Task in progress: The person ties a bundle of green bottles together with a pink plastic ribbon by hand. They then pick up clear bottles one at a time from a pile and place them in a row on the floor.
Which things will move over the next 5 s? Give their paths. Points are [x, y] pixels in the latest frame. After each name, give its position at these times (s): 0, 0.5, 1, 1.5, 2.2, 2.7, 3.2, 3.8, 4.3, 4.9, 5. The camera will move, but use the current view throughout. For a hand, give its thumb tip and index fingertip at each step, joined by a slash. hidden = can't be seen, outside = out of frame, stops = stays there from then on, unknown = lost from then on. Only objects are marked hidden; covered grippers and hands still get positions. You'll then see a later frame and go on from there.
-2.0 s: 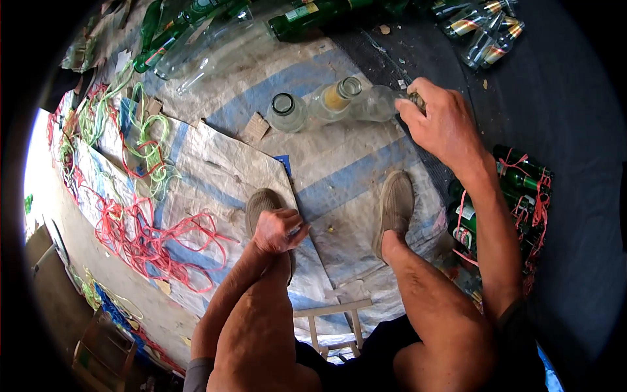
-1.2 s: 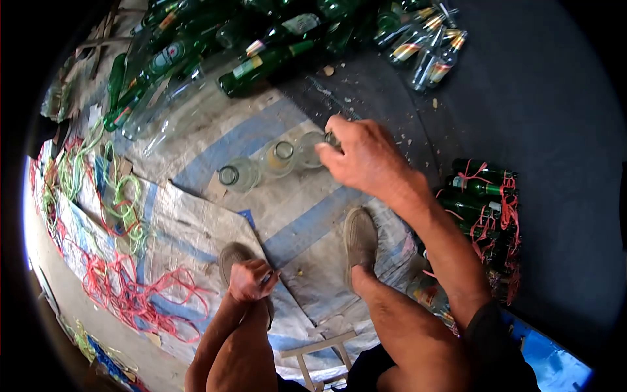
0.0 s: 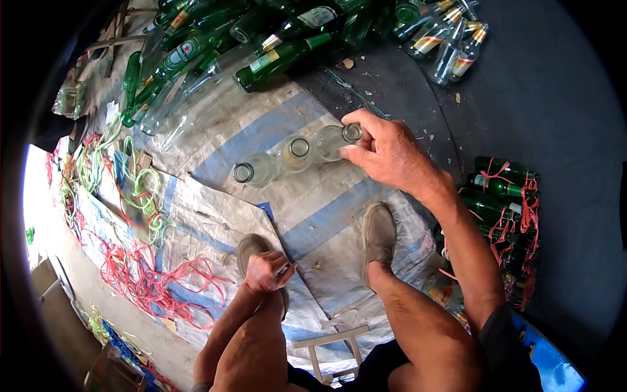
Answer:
clear glass bottle: outside outside outside outside outside outside [497, 25] [368, 210] [283, 212] [277, 208] [277, 207]
right hand: [346, 152]/[349, 126] [416, 94]/[416, 89] [476, 30]/[475, 32] [468, 17]/[478, 19] [469, 1]/[467, 9] [492, 6]/[487, 12] [541, 67]/[531, 73] [416, 216]/[422, 211] [297, 234]/[304, 222] [280, 230]/[280, 217] [276, 232]/[282, 220]

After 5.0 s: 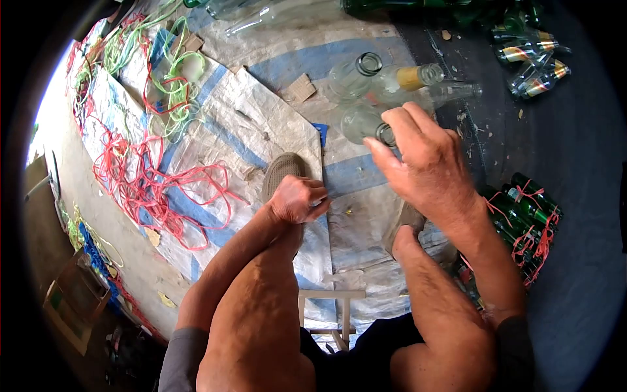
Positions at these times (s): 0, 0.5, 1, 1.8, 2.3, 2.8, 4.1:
clear bottle with gold foil neck: [521, 52] [521, 52] [521, 52] [521, 52] [521, 52] [519, 54] [502, 131]
left hand: [327, 202]/[311, 200] [328, 202]/[315, 201] [331, 202]/[320, 202] [335, 200]/[323, 201] [333, 200]/[324, 200] [333, 197]/[324, 196] [331, 199]/[319, 200]
right hand: [373, 147]/[394, 134] [371, 147]/[391, 128] [376, 153]/[397, 103] [529, 95]/[535, 87] [551, 53]/[564, 48] [550, 44]/[558, 44] [543, 143]/[547, 149]

